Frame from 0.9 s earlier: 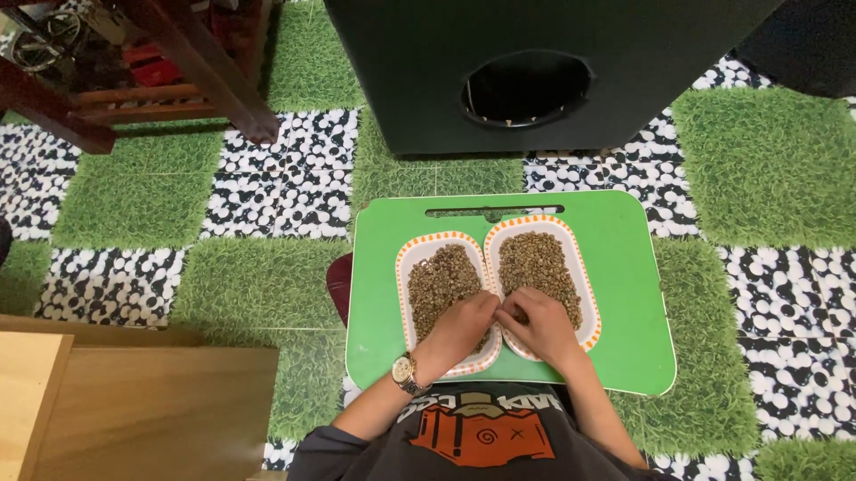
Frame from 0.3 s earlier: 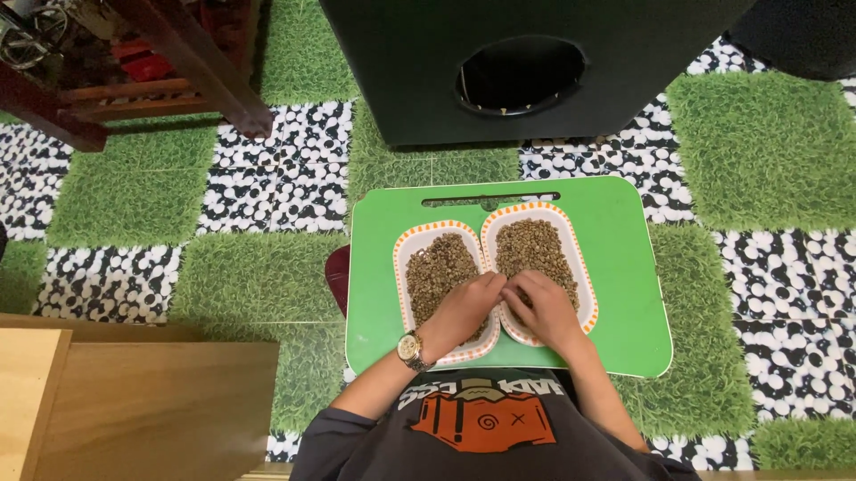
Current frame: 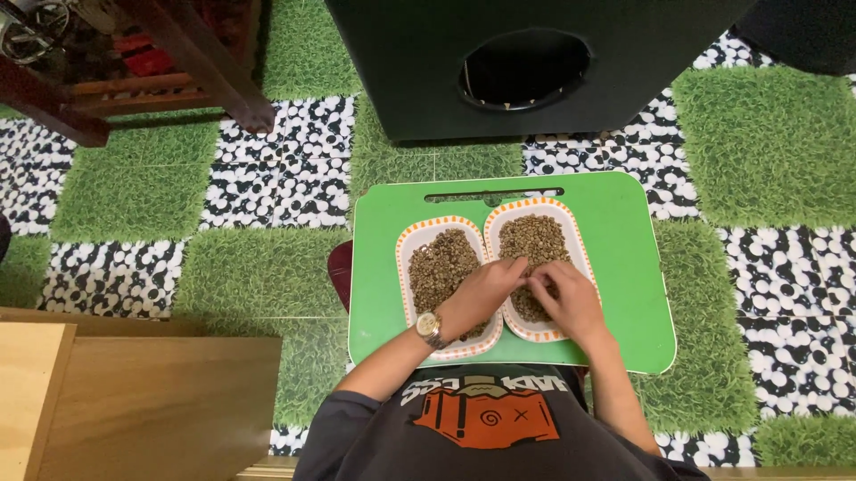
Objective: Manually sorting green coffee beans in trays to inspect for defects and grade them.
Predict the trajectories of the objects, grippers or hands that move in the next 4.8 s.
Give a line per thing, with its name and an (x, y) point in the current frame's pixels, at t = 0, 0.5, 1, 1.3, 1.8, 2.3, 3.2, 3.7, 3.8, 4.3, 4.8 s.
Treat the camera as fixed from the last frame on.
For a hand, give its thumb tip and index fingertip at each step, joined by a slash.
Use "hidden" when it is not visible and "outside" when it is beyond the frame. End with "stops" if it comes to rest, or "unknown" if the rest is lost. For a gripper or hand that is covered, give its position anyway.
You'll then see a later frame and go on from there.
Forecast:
green coffee bean: hidden hidden hidden hidden hidden hidden hidden (535, 277) (506, 270) (454, 273) hidden
left hand: (522, 280)/(521, 272) (521, 272)/(524, 259) (443, 280)/(432, 271) (430, 280)/(436, 272) (437, 279)/(438, 279) (437, 282)/(433, 281) (395, 277)/(398, 273) (532, 279)/(533, 279) (504, 275)/(507, 273) (450, 277)/(458, 269) (453, 277)/(455, 273)
right hand: (532, 282)/(536, 282) (544, 283)/(548, 278) (526, 289)/(531, 285) (516, 292)/(521, 288) (515, 292)/(520, 288) (501, 294)/(506, 288) (434, 295)/(437, 289) (541, 287)/(546, 279) (510, 281)/(514, 272) (456, 281)/(460, 277) (501, 266)/(505, 264)

